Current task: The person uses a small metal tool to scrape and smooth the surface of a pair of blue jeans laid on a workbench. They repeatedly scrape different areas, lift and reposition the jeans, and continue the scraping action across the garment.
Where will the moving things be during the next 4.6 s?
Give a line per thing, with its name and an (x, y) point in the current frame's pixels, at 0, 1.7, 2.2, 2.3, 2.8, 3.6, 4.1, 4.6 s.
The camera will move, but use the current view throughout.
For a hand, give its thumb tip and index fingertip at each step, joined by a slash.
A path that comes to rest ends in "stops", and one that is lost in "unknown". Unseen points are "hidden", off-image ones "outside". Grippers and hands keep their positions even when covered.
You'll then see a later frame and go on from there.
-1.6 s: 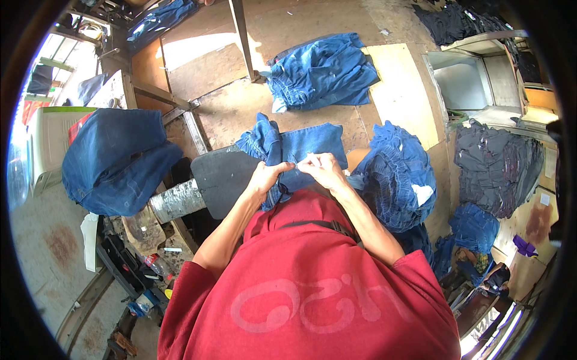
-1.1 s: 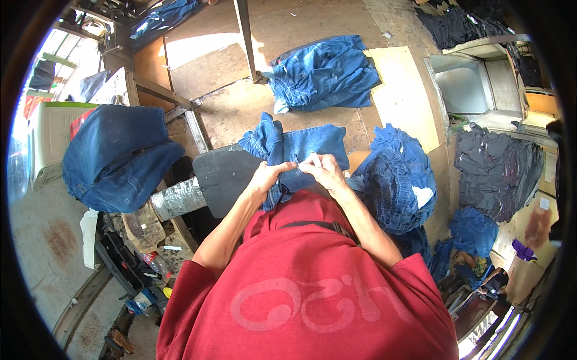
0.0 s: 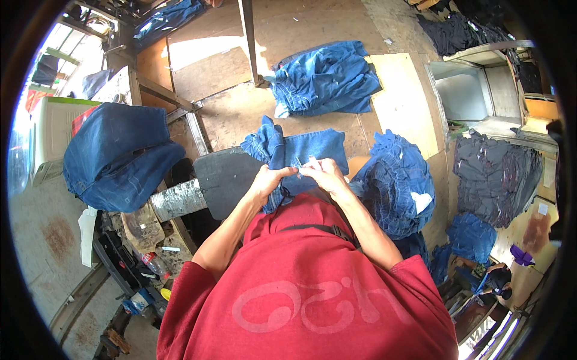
small metal scraping tool: (301, 169) (299, 164) (299, 163) (299, 163) (300, 162) (308, 162) (313, 161) (301, 150)
left hand: (293, 170)/(283, 167) (289, 169)/(289, 169) (290, 171)/(281, 169) (290, 171)/(280, 168) (290, 170)/(283, 169) (290, 168)/(287, 168) (289, 172)/(292, 169) (289, 183)/(288, 162)
right hand: (300, 170)/(301, 172) (299, 168)/(300, 172) (299, 168)/(301, 173) (299, 167)/(301, 172) (299, 168)/(302, 170) (300, 169)/(302, 173) (305, 168)/(303, 172) (298, 157)/(303, 156)

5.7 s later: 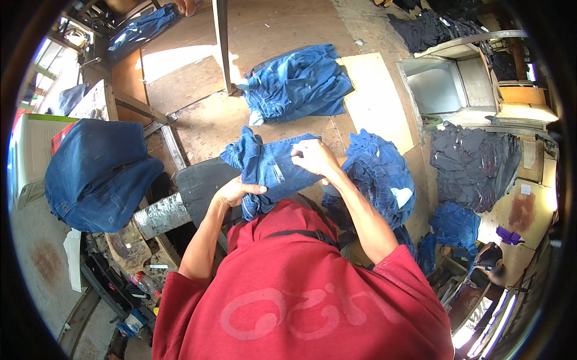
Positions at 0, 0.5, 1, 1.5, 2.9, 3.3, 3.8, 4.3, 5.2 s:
small metal scraping tool: (296, 151) (296, 155) (288, 144) (275, 170) (277, 177) (275, 177) (285, 165) (273, 174) (270, 178)
left hand: (266, 190)/(269, 173) (264, 191)/(267, 172) (264, 190)/(268, 173) (263, 183)/(263, 177) (264, 183)/(256, 177) (265, 180)/(254, 178) (262, 190)/(262, 176) stops
right hand: (286, 166)/(292, 161) (286, 170)/(291, 159) (279, 158)/(285, 146) (269, 175)/(276, 169) (274, 179)/(275, 178) (274, 181)/(276, 182) (280, 171)/(285, 166) (278, 178)/(277, 175) (279, 176)/(275, 172)

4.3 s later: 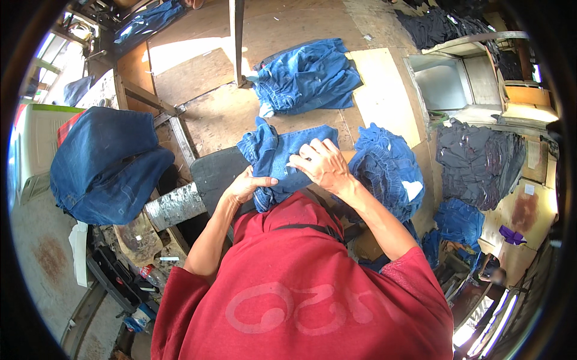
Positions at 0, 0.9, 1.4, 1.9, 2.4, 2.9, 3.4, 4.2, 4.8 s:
blue jeans with frayed patches: (282, 157) (282, 158) (281, 166) (258, 157) (320, 91) (313, 76) stops
blue jeans with elastic waist: (389, 171) (389, 171) (389, 171) (389, 171) (389, 171) (386, 171) (380, 176) (323, 114) (252, 181)
small metal scraping tool: (291, 164) (289, 168) (340, 137) (374, 140) (419, 169) (415, 168) (411, 168) (340, 148) (345, 175)
left hand: (275, 183)/(276, 162) (275, 183)/(278, 163) (262, 181)/(263, 169) (242, 158)/(243, 155) (353, 94)/(350, 97) (283, 73)/(274, 67) (306, 113)/(304, 106) (324, 92)/(330, 93) (221, 164)/(219, 174)
right hand: (297, 168)/(296, 165) (297, 166)/(293, 162) (327, 139)/(336, 139) (360, 131)/(362, 140) (413, 161)/(414, 171) (388, 186)/(398, 183) (405, 171)/(409, 168) (336, 157)/(345, 145) (336, 173)/(332, 174)

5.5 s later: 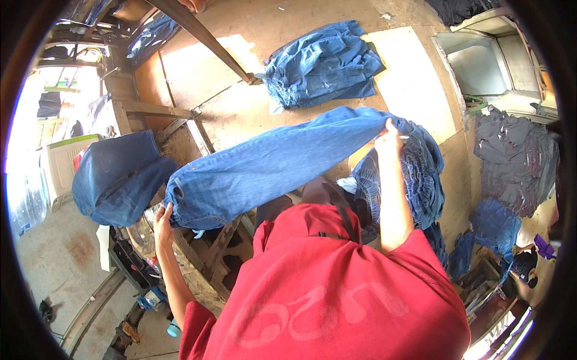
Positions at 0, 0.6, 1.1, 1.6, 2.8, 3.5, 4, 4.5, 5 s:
blue jeans with elastic waist: (266, 169) (266, 170) (297, 162) (291, 153) (253, 172) (275, 162) (253, 176) (260, 176) (258, 179)
small metal scraping tool: (403, 138) hidden hidden hidden (191, 154) (455, 121) (308, 173) (278, 156) (275, 152)
left hand: (169, 204)/(171, 199) (178, 192)/(180, 184) (197, 177)/(179, 168) (206, 162)/(197, 152) (319, 183)/(323, 162) (211, 177)/(189, 161) (268, 142)/(249, 117) (275, 144)/(251, 137) (276, 141)/(265, 138)
right hand: (388, 119)/(389, 124) (412, 110)/(403, 116) (456, 114)/(449, 112) (463, 98)/(472, 116) (183, 166)/(184, 164) (437, 117)/(442, 130) (314, 177)/(318, 173) (280, 167)/(278, 157) (279, 163)/(277, 153)

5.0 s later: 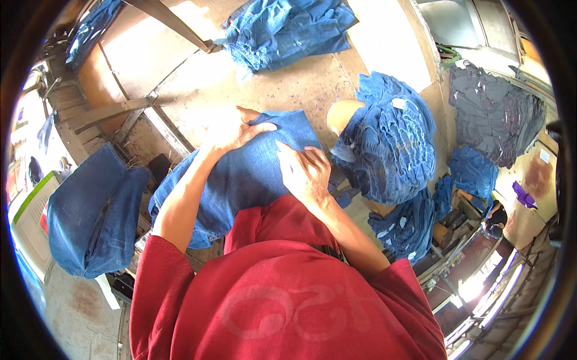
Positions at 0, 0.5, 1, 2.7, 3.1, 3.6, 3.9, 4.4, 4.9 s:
small metal scraping tool: (278, 144) (287, 164) (279, 142) (291, 161) (287, 164) (292, 146) (296, 155) (296, 146) (294, 141)
right hand: (284, 156)/(281, 146) (291, 173)/(288, 165) (284, 153)/(281, 145) (297, 173)/(295, 167) (291, 176)/(287, 164) (296, 154)/(294, 148) (300, 159)/(297, 154) (298, 157)/(298, 149) (300, 150)/(299, 149)

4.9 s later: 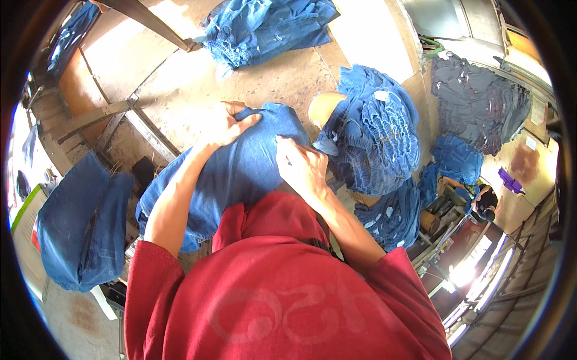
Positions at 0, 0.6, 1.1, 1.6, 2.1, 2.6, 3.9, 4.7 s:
blue jeans with elastic waist: (240, 166) (233, 171) (220, 182) (210, 178) (209, 177) (210, 173) (210, 177) (212, 178)
small metal scraping tool: (277, 138) (305, 133) (327, 135) (186, 196) (187, 186) (186, 180) (195, 195) (205, 207)
left hand: (259, 118)/(249, 120) (198, 155)/(177, 127) (190, 176)/(190, 152) (187, 173)/(180, 170) (187, 171)/(179, 168) (187, 171)/(179, 167) (188, 169)/(183, 164) (188, 168)/(184, 163)
right hand: (284, 147)/(282, 146) (304, 141)/(315, 127) (315, 131)/(321, 135) (198, 205)/(191, 196) (194, 200)/(190, 191) (191, 192)/(189, 187) (201, 206)/(199, 203) (209, 214)/(206, 212)

